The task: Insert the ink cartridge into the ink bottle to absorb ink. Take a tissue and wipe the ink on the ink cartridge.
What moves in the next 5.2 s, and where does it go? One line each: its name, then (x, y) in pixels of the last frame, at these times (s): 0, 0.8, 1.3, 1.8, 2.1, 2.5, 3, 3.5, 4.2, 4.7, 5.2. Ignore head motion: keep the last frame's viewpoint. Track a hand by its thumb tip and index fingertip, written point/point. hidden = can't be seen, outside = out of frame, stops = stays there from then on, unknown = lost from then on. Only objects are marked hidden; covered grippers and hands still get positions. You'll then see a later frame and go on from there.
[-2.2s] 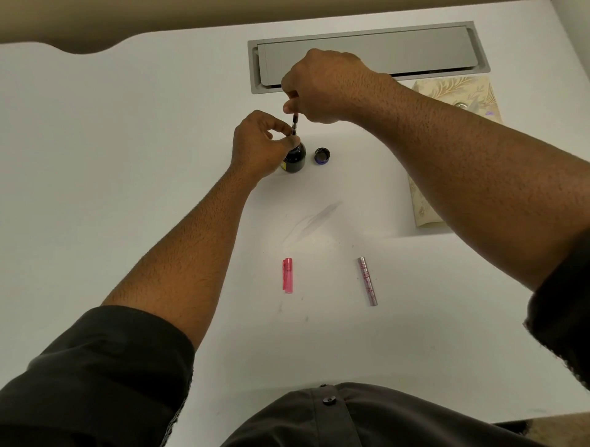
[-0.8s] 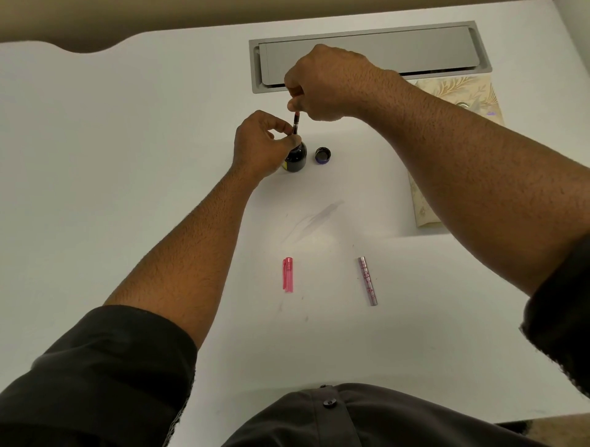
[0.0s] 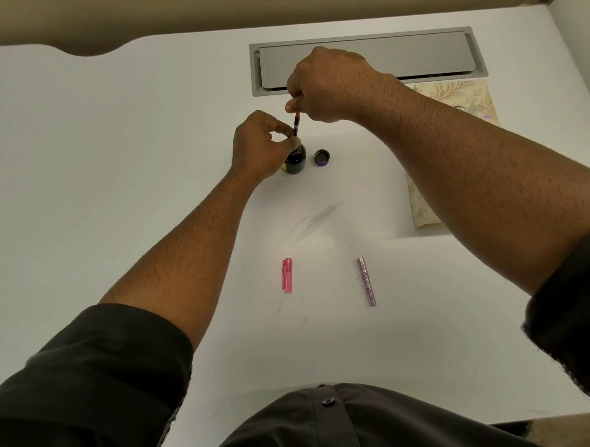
pen nib section with ink cartridge: (296, 124) (313, 142) (335, 188) (346, 267) (349, 288) (337, 280) (332, 253) (339, 242) stops
white tissue: hidden (472, 138) (472, 138) (472, 138) (472, 138) (472, 138) (472, 138) (468, 131) (471, 131) (511, 83) (439, 150)
left hand: (299, 135)/(288, 129) (311, 141)/(309, 133) (331, 193)/(334, 184) (353, 259)/(344, 254) (356, 280)/(349, 272) (348, 271)/(337, 264) (343, 245)/(333, 242) (350, 232)/(341, 230) stops
right hand: (286, 99)/(299, 92) (329, 132)/(357, 147) (350, 209)/(343, 231) (342, 297)/(347, 313) (342, 317)/(346, 334) (365, 296)/(372, 311) (432, 189)/(431, 197) (477, 123)/(481, 122) (479, 102)/(476, 99) outside (462, 121)/(467, 117)

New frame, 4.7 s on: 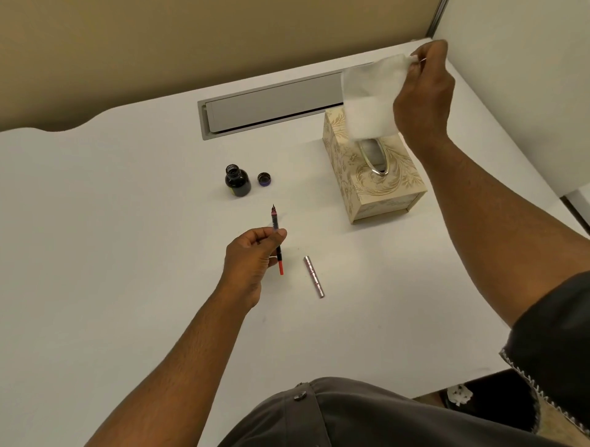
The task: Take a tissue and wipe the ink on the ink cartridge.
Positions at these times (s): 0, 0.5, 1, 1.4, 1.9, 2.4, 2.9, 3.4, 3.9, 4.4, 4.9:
pen nib section with ink cartridge: (277, 241) (272, 242) (271, 241) (269, 241) (269, 241) (275, 242) (276, 251) (276, 257) (276, 244) (276, 232) (276, 228)
white tissue: (373, 97) (339, 154) (318, 167) (304, 156) (304, 168) (271, 212) (269, 218) (268, 223) (267, 218) (266, 212) (285, 190)
right hand: (421, 65)/(416, 63) (346, 129)/(351, 126) (330, 161)/(328, 149) (323, 162)/(320, 145) (319, 162)/(317, 165) (285, 204)/(282, 204) (276, 215)/(270, 215) (276, 217)/(275, 217) (277, 210)/(275, 219) (271, 221)/(273, 214) (300, 195)/(294, 175)

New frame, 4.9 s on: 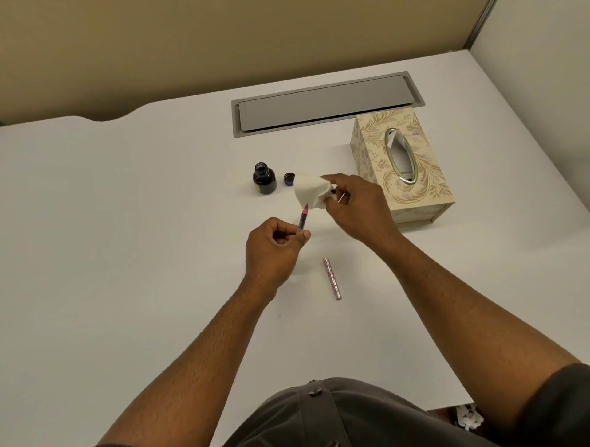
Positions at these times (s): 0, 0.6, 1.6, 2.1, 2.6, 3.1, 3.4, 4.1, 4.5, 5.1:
pen nib section with ink cartridge: (301, 227) (296, 229) (298, 232) (300, 225) (299, 234) (295, 239) (292, 232) (289, 229) (291, 232) (295, 236)
white tissue: (313, 190) (299, 209) (331, 184) (315, 198) (311, 224) (313, 221) (332, 204) (301, 221) (297, 223) (302, 218)
left hand: (308, 228)/(298, 232) (301, 229)/(292, 233) (300, 237)/(294, 239) (303, 227)/(296, 229) (304, 235)/(296, 235) (296, 241)/(290, 244) (294, 234)/(287, 238) (293, 232)/(284, 238) (296, 236)/(286, 240) (297, 235)/(293, 239)
right hand: (326, 196)/(322, 176) (310, 203)/(303, 212) (342, 187)/(334, 173) (321, 191)/(322, 192) (314, 213)/(309, 216) (318, 210)/(320, 209) (336, 192)/(337, 196) (315, 219)/(295, 213) (304, 215)/(300, 217) (308, 207)/(304, 216)

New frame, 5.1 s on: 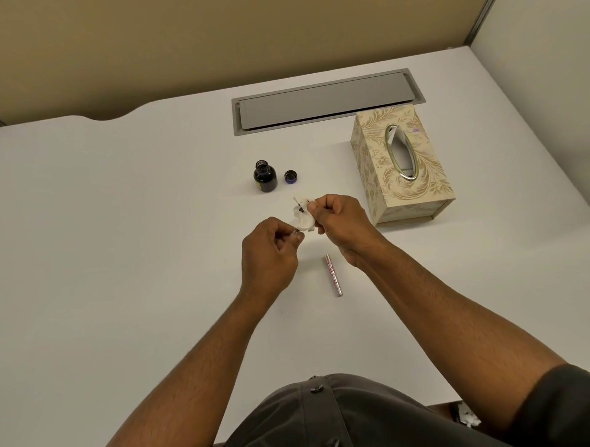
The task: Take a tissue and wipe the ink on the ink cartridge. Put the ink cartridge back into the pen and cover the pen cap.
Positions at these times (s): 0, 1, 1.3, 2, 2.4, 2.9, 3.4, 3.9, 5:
pen nib section with ink cartridge: (296, 232) (296, 231) (298, 235) (290, 231) (280, 230) (293, 234) (295, 231) (289, 237) (270, 255)
white tissue: (303, 215) (313, 205) (312, 209) (306, 230) (306, 216) (318, 192) (304, 218) (308, 224) (303, 252)
left hand: (298, 232)/(295, 236) (294, 223)/(304, 225) (298, 226)/(306, 230) (292, 234)/(286, 239) (283, 233)/(277, 238) (298, 223)/(294, 225) (298, 232)/(293, 234) (292, 239)/(289, 241) (271, 242)/(279, 239)
right hand: (309, 204)/(306, 213) (310, 199)/(305, 204) (307, 201)/(302, 207) (302, 215)/(308, 232) (308, 207)/(304, 218) (327, 187)/(321, 175) (311, 204)/(300, 206) (306, 219)/(315, 206) (304, 248)/(306, 241)

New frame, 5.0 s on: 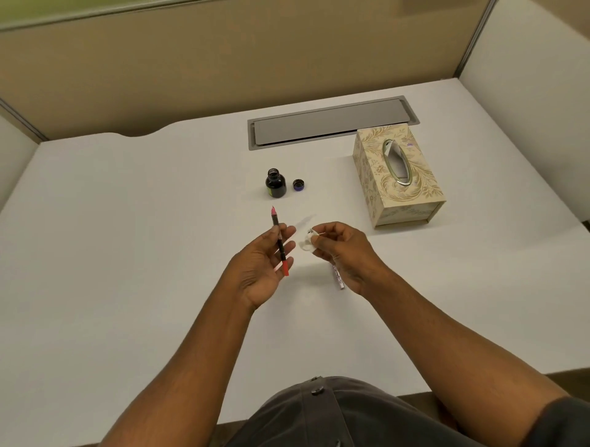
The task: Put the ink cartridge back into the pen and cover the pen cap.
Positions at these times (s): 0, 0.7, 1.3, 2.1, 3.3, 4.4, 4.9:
pen nib section with ink cartridge: (279, 241) (277, 253) (289, 251) (285, 248) (302, 249) (305, 253) (306, 250)
silvery pink pen barrel: (338, 277) (335, 266) (319, 275) (310, 289) (315, 275) stops
white tissue: (309, 241) (272, 274) (275, 275) (272, 273) (288, 287) (292, 291) (293, 290)
left hand: (281, 230)/(288, 228) (278, 244)/(281, 242) (291, 239)/(286, 242) (285, 236)/(281, 239) (309, 256)/(307, 258) (312, 259)/(309, 264) (314, 257)/(312, 259)
right hand: (310, 237)/(311, 231) (319, 263)/(317, 266) (315, 274)/(319, 279) (307, 289)/(312, 293) (312, 254)/(303, 273) (306, 269)/(311, 280) (314, 263)/(305, 280)

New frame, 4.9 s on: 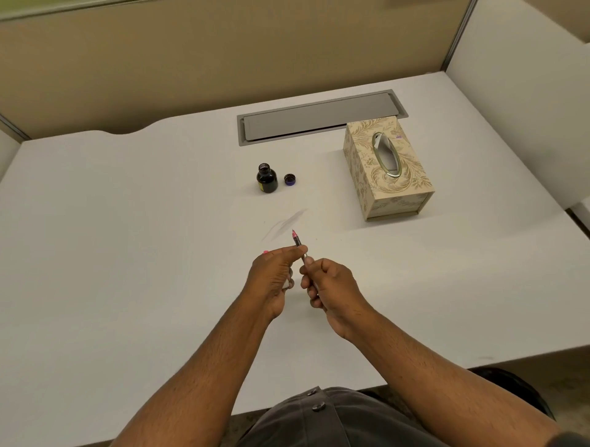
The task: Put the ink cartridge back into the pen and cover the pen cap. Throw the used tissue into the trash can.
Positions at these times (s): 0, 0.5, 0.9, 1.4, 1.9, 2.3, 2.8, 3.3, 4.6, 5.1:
pen nib section with ink cartridge: (299, 243) (299, 242) (299, 241) (296, 239) (299, 239) (297, 241) (302, 241) (298, 245) (274, 253) (274, 253)
silvery pink pen barrel: (309, 269) (310, 270) (309, 273) (309, 277) (309, 278) (306, 274) (307, 260) (304, 270) (281, 278) (281, 278)
white tissue: (287, 283) (287, 281) (285, 280) (284, 277) (285, 277) hidden hidden hidden hidden (522, 391)
left hand: (306, 249)/(305, 252) (308, 249)/(305, 255) (307, 248)/(304, 252) (303, 246)/(299, 251) (304, 247)/(304, 248) (303, 246)/(302, 249) (241, 282)/(229, 255) (245, 279)/(231, 253) (405, 270)/(404, 297) (531, 380)/(522, 345)
right hand: (306, 256)/(298, 273) (303, 257)/(302, 272) (300, 254)/(297, 272) (298, 251)/(296, 267) (298, 256)/(298, 269) (299, 258)/(304, 271) (303, 258)/(309, 256) (300, 261)/(308, 261) (385, 296)/(386, 287) (528, 397)/(526, 397)

